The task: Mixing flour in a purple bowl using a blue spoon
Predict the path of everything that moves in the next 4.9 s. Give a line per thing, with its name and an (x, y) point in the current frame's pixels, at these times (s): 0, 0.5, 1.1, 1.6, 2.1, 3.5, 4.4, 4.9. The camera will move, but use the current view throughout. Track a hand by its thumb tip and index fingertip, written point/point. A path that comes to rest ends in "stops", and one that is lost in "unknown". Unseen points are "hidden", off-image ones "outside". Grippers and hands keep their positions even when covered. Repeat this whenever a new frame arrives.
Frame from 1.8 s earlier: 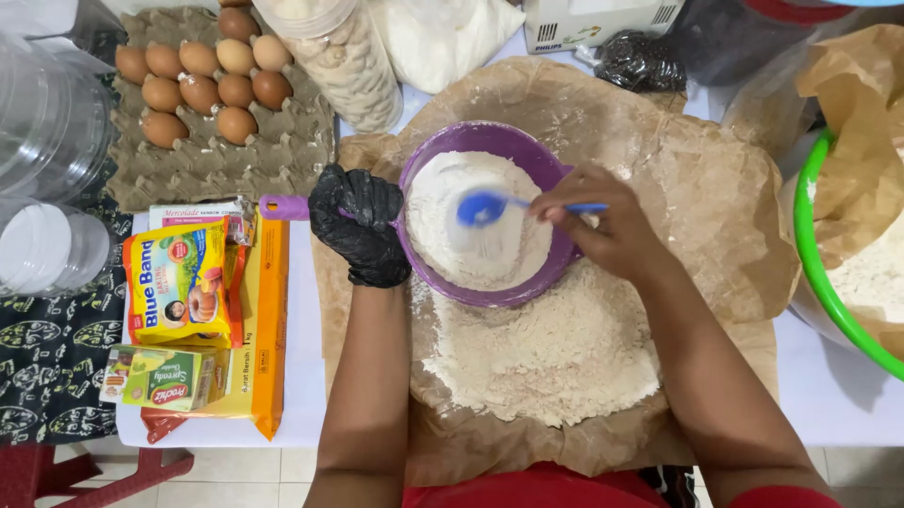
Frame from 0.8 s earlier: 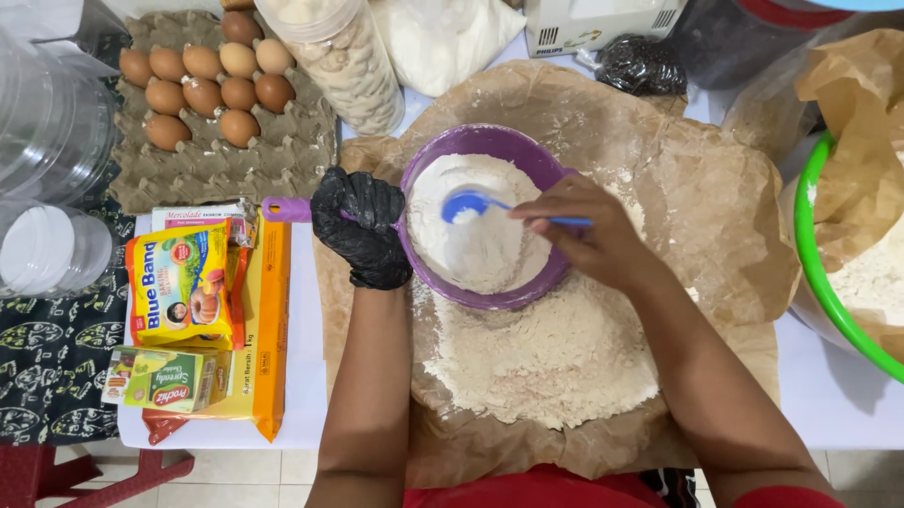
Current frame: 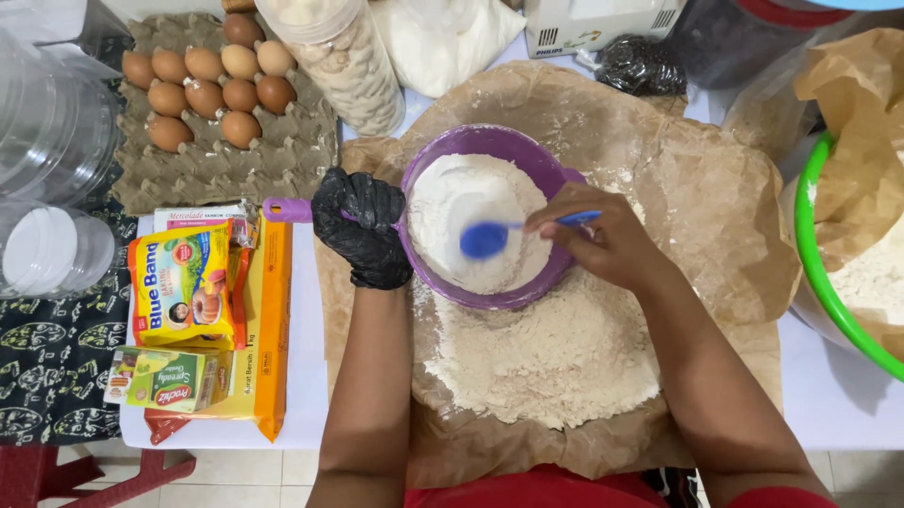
blue plastic spoon: (524, 227) (531, 233) (538, 221) (522, 196) (509, 270) (508, 213) (526, 185) (506, 212)
right hand: (538, 226)/(522, 225) (542, 221)/(530, 230) (547, 213)/(540, 221) (536, 225)/(523, 214) (504, 296)/(504, 281) (516, 224)/(502, 217) (555, 173)/(529, 179) (528, 195)/(508, 206)

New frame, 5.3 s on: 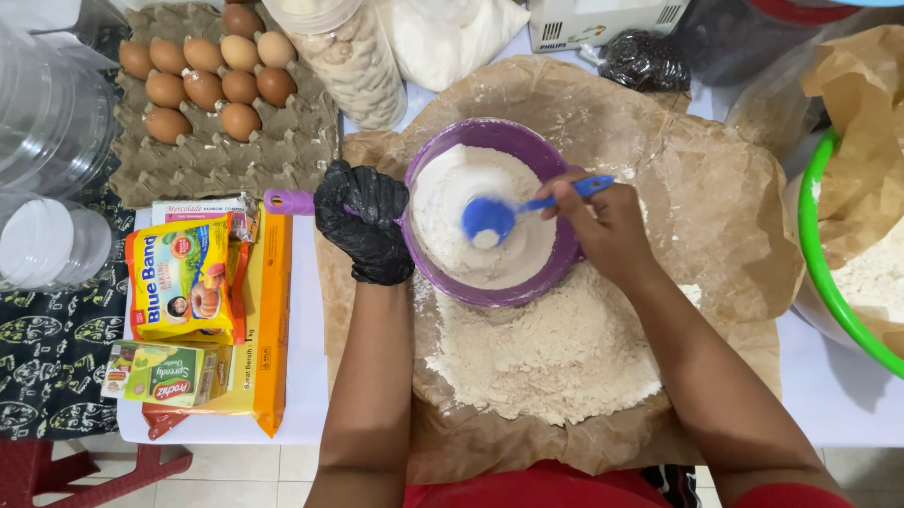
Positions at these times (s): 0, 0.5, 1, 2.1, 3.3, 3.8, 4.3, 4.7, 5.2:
blue plastic spoon: (533, 205) (526, 190) (542, 198) (534, 187) (570, 210) (513, 192) (533, 236) (507, 259) (483, 198)
right hand: (558, 183)/(539, 198) (546, 186)/(527, 188) (561, 181)/(546, 191) (550, 184)/(535, 185) (575, 209)/(567, 209) (546, 217)/(533, 214) (528, 275)/(540, 254) (497, 242)/(509, 273) (501, 169)/(481, 194)

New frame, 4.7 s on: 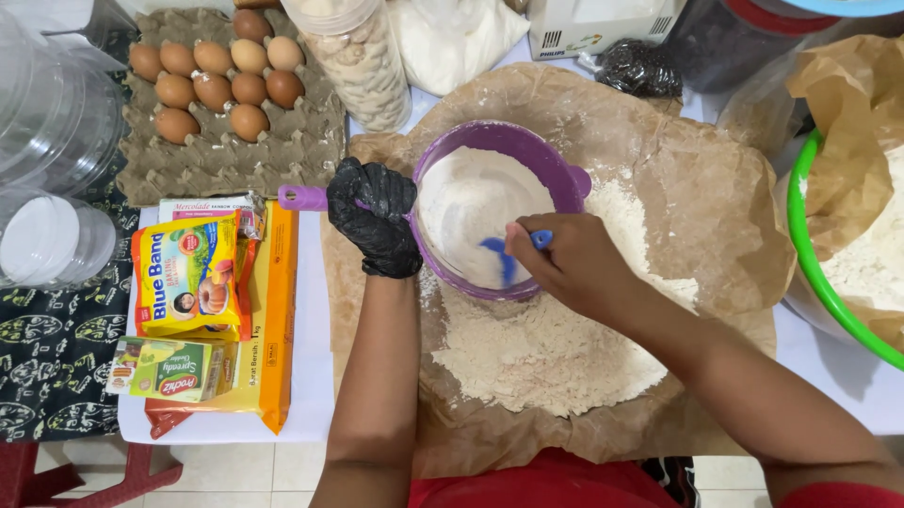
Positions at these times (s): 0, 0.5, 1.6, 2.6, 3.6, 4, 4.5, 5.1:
blue plastic spoon: (514, 250) (490, 191) (529, 185) (506, 197) (532, 168) (510, 170) (507, 212) (557, 162)
right hand: (505, 232)/(516, 264) (508, 163)/(487, 188) (538, 227)/(525, 205) (514, 226)/(504, 210) (549, 165)/(530, 161) (533, 177)/(513, 165) (531, 199)/(514, 202) (573, 167)/(559, 162)

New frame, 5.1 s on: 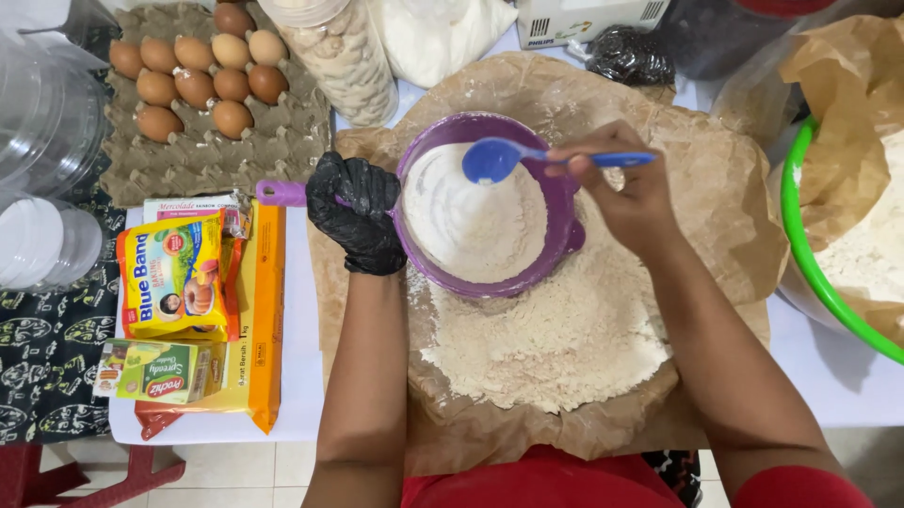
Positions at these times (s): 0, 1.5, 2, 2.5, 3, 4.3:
blue plastic spoon: (548, 157) hidden hidden hidden (490, 210) (526, 164)

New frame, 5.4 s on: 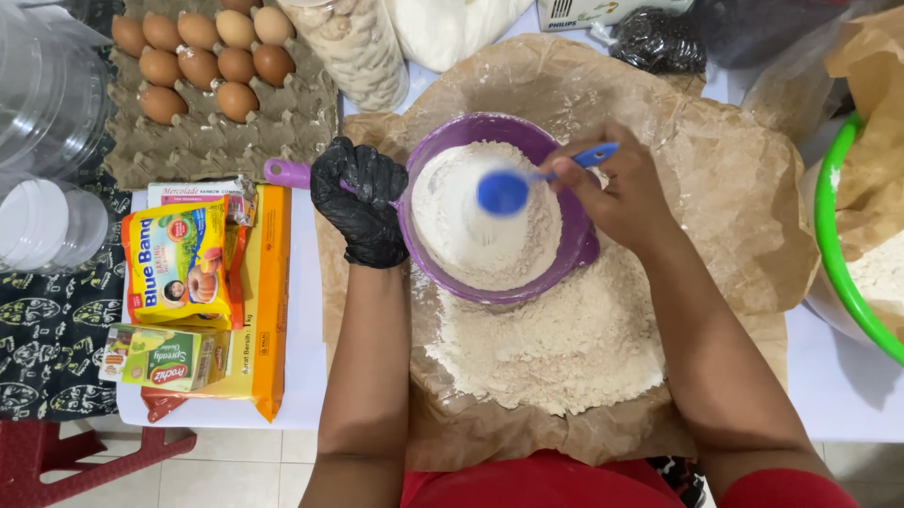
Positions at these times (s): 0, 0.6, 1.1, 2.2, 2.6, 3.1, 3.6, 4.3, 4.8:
blue plastic spoon: (544, 175) (525, 173) (482, 200) (526, 230) (510, 193) (549, 169) (511, 183) (525, 192) (552, 169)
right hand: (552, 171)/(545, 175) (541, 178)/(529, 178) (503, 207)/(481, 197) (524, 198)/(526, 233) (523, 190)/(511, 188) (558, 142)/(543, 167) (536, 164)/(523, 179) (539, 168)/(530, 187) (557, 159)/(549, 173)

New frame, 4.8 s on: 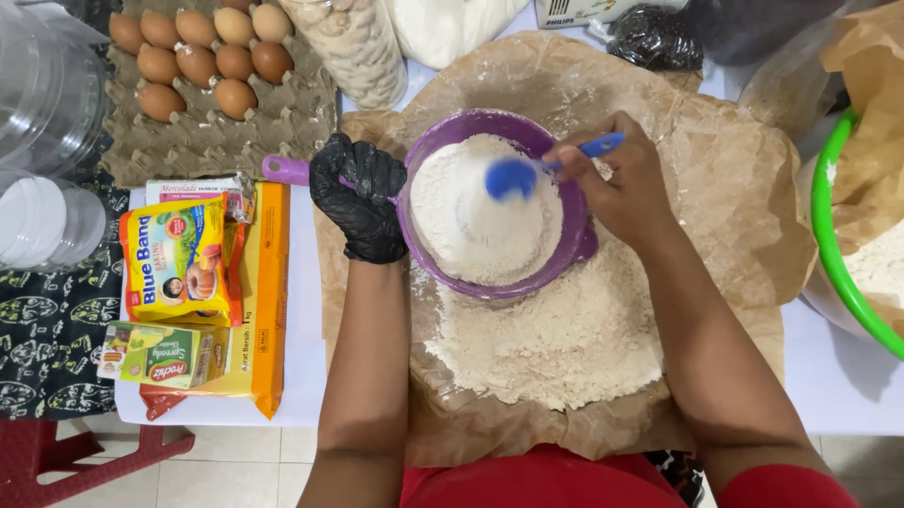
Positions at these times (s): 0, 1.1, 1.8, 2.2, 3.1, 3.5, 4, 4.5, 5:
blue plastic spoon: (551, 165) (476, 205) (550, 183) (518, 161) (521, 210) (532, 191) (516, 176) (536, 160) (505, 195)
right hand: (556, 155)/(548, 169) (490, 209)/(475, 203) (565, 143)/(550, 171) (541, 164)/(522, 161) (525, 176)/(517, 190) (533, 165)/(528, 172) (535, 164)/(529, 170) (537, 160)/(530, 159) (513, 186)/(504, 184)

